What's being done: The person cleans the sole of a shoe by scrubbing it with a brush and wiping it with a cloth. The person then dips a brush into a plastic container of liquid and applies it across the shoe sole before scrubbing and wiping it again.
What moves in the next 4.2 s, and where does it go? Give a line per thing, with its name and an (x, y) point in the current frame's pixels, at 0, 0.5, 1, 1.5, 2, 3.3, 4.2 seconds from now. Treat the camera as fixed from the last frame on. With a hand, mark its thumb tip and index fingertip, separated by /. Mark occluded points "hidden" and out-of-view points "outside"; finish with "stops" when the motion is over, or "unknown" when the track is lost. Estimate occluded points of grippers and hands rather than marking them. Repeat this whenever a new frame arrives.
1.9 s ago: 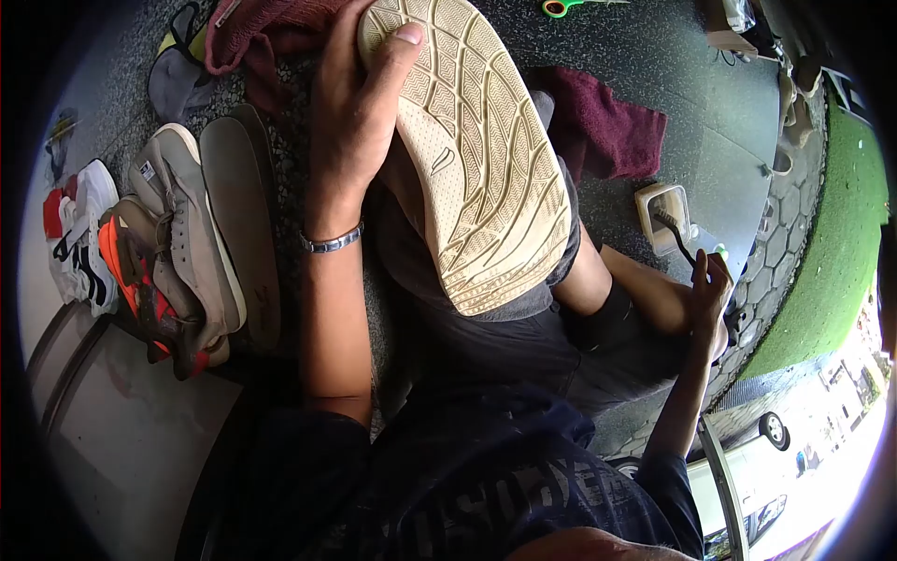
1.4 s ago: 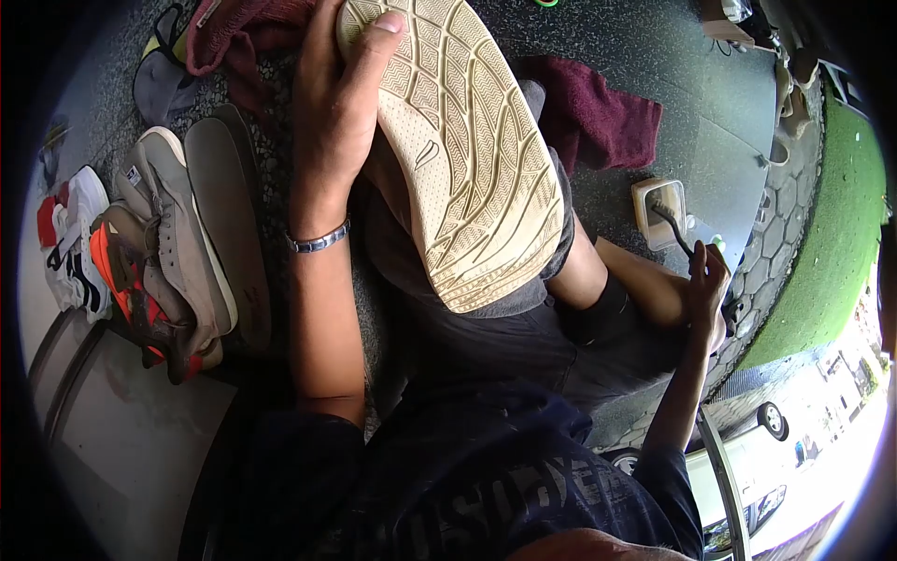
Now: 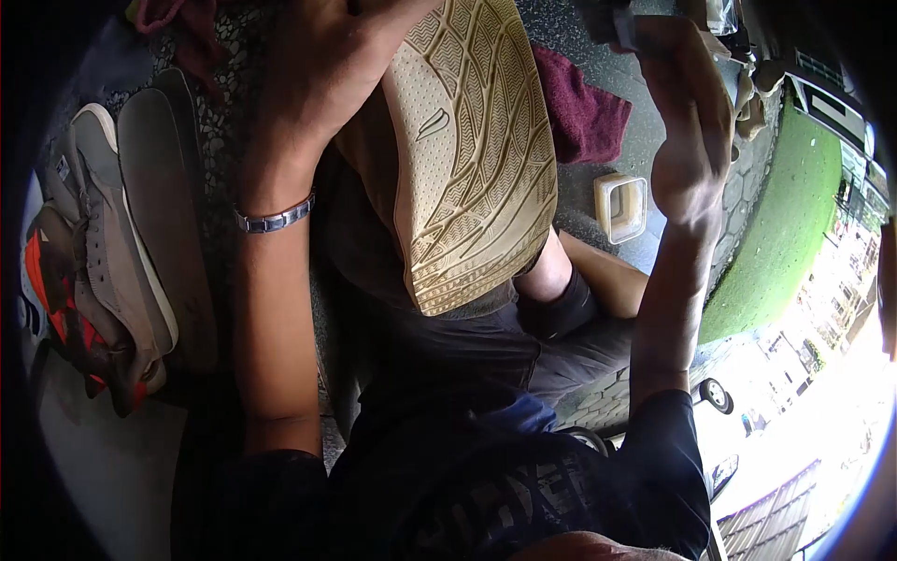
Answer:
shoe with beige sole: (469, 133) (459, 138) (459, 142) (459, 138) (445, 144) (459, 150) (461, 148)
small black brush: (624, 28) (501, 147) (523, 125) (533, 87) (480, 217) (521, 124) (551, 87)
dark maroon cloth: (582, 112) (582, 112) (582, 112) (582, 112) (582, 112) (582, 112) (552, 91)
right hand: (656, 62)/(635, 44) (529, 44)/(579, 65) (511, 62)/(550, 69) (522, 33)/(572, 49) (504, 121)/(528, 122) (511, 90)/(541, 88) (556, 98)/(577, 82)

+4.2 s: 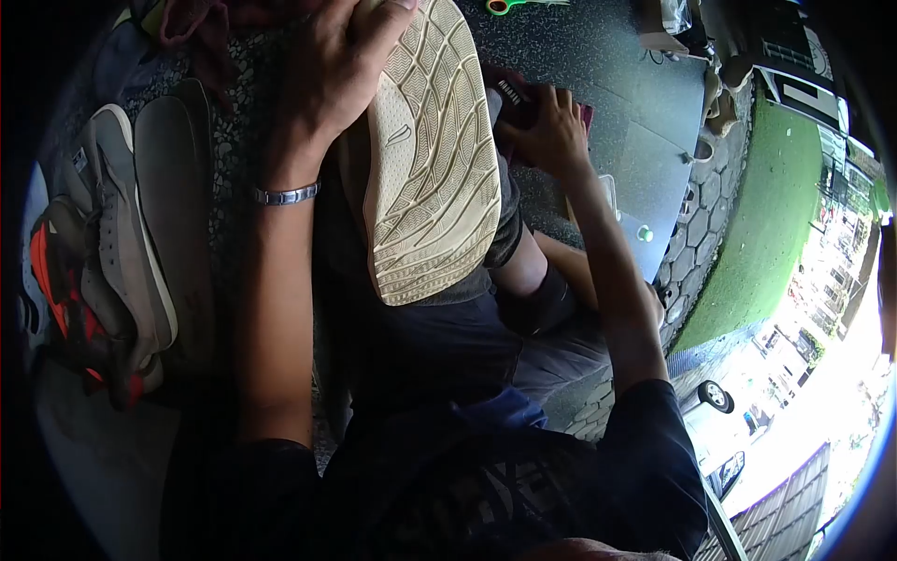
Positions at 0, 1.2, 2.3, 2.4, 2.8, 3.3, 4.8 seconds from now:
small black brush: (516, 98) (516, 147) (504, 130) (506, 154) (536, 149) (499, 162) (484, 193)
dark maroon cloth: (516, 101) (463, 127) (486, 112) (484, 127) (490, 128) (477, 135) (477, 150)
right hand: (520, 107)/(539, 92) (471, 163)/(490, 100) (492, 137)/(478, 90) (491, 136)/(480, 93) (497, 120)/(493, 92) (493, 149)/(485, 97) (494, 175)/(471, 120)

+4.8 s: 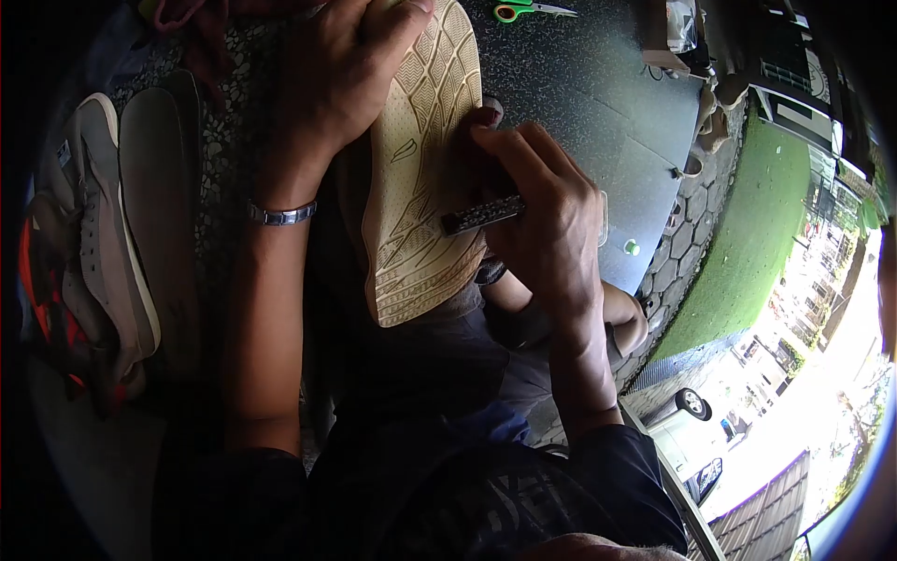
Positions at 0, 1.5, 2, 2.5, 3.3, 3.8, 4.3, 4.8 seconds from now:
small black brush: (488, 213) (415, 309) (389, 336) (726, 199) (560, 179) (444, 227) (480, 177) (445, 218)
dark maroon cloth: (484, 168) (506, 202) (486, 219) (629, 182) (534, 82) stops
left hand: outside outside outside outside outside outside (431, 1)/outside (431, 6)/outside
right hand: (498, 194)/(481, 137) (466, 278)/(445, 242) (417, 299)/(406, 254) (689, 164)/(673, 129) (549, 204)/(545, 188) (473, 163)/(507, 185) (470, 148)/(500, 164) (473, 147)/(505, 165)

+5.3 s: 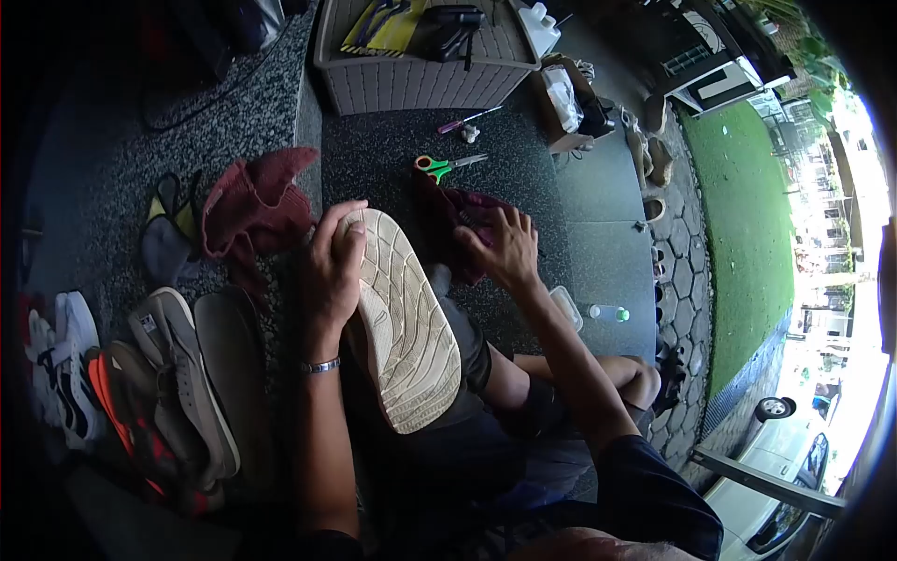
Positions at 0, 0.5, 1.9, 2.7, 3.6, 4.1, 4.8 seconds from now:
small black brush: (485, 222) (480, 261) (413, 372) (383, 417) (443, 390) (573, 293) (573, 326)
dark maroon cloth: (455, 224) (418, 242) (520, 376) (484, 371) (438, 384) (474, 235) (474, 235)
left hand: (358, 226)/(361, 210) (356, 222)/(357, 205) (372, 227)/(374, 217) (355, 227)/(365, 216) (347, 225)/(364, 214) (349, 226)/(366, 218) (342, 218)/(346, 199)
right hand: (461, 238)/(484, 216) (459, 274)/(453, 251) (429, 382)/(448, 383) (405, 398)/(411, 396) (441, 392)/(440, 376) (564, 266)/(547, 246) (587, 333)/(577, 320)

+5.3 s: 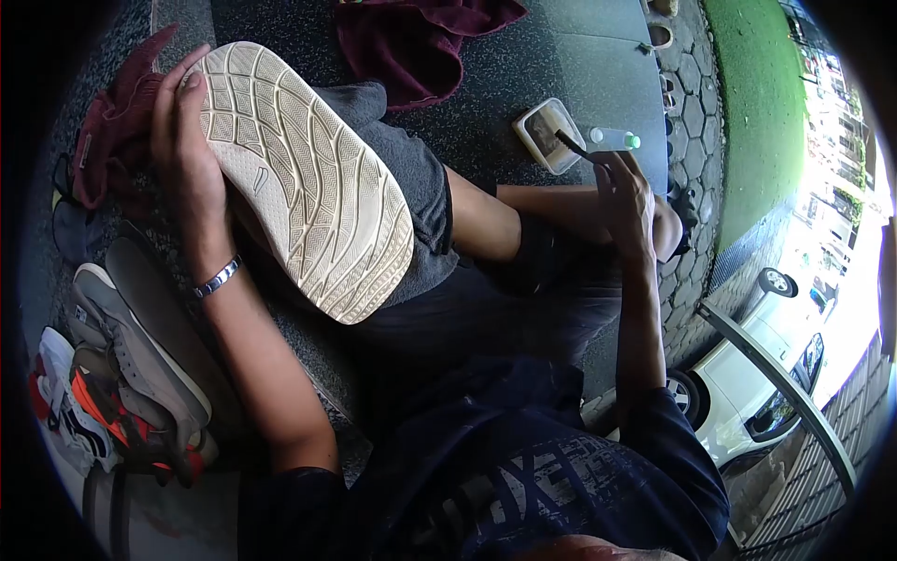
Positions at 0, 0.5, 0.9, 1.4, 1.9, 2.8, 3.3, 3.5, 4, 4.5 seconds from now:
small black brush: (579, 150) (582, 153) (580, 163) (577, 162) (573, 158) (320, 232) (327, 223) (352, 200) (315, 225) (322, 226)
left hand: (190, 77)/(209, 50) (179, 80)/(195, 55) (177, 84)/(192, 56) (179, 84)/(193, 56) (190, 80)/(200, 57) (213, 72)/(205, 63) (216, 74)/(207, 65) (211, 74)/(202, 67) (215, 73)/(206, 59) (205, 77)/(189, 68)
right hand: (600, 169)/(595, 158) (601, 178)/(596, 167) (601, 175)/(595, 167) (597, 182)/(589, 171) (596, 171)/(589, 164) (328, 224)/(353, 199) (339, 214)/(376, 191) (349, 206)/(386, 183) (333, 218)/(364, 193) (342, 212)/(360, 192)

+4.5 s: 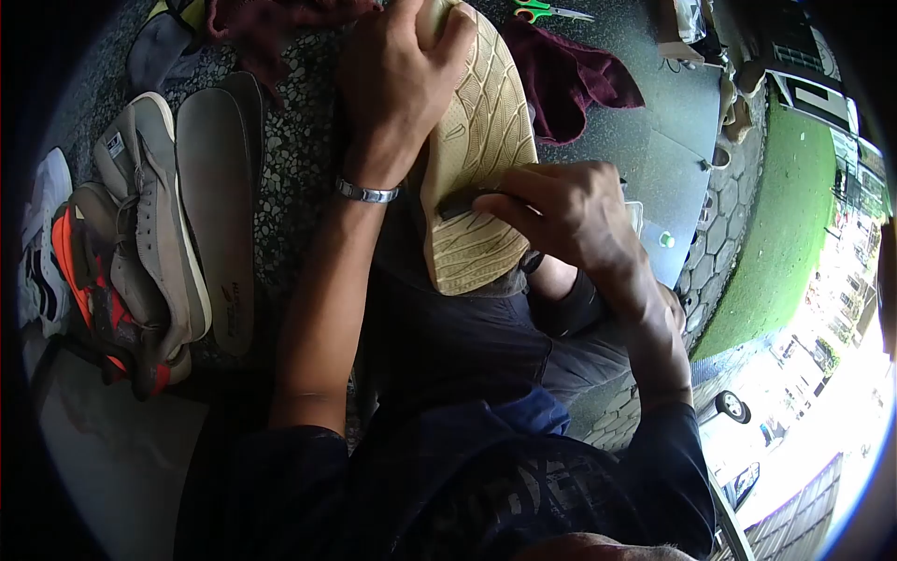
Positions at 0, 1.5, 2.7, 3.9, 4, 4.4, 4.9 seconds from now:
shoe with beige sole: (474, 143) (480, 143) (455, 126) (477, 145) (476, 146) (476, 143) (481, 136)
small black brush: (468, 202) (624, 64) (469, 203) (533, 225) (527, 228) (481, 257) (493, 275)
dark maroon cloth: (572, 81) (572, 81) (508, 128) (506, 171) (501, 172) (514, 195) (509, 201)
left hand: (456, 7)/outside (447, 2)/outside (448, 2)/outside outside stops
right hand: (497, 201)/(517, 193) (621, 71)/(609, 82) (467, 192)/(467, 167) (517, 213)/(508, 182) (507, 210)/(502, 183) (475, 220)/(470, 202) (455, 257)/(450, 211)

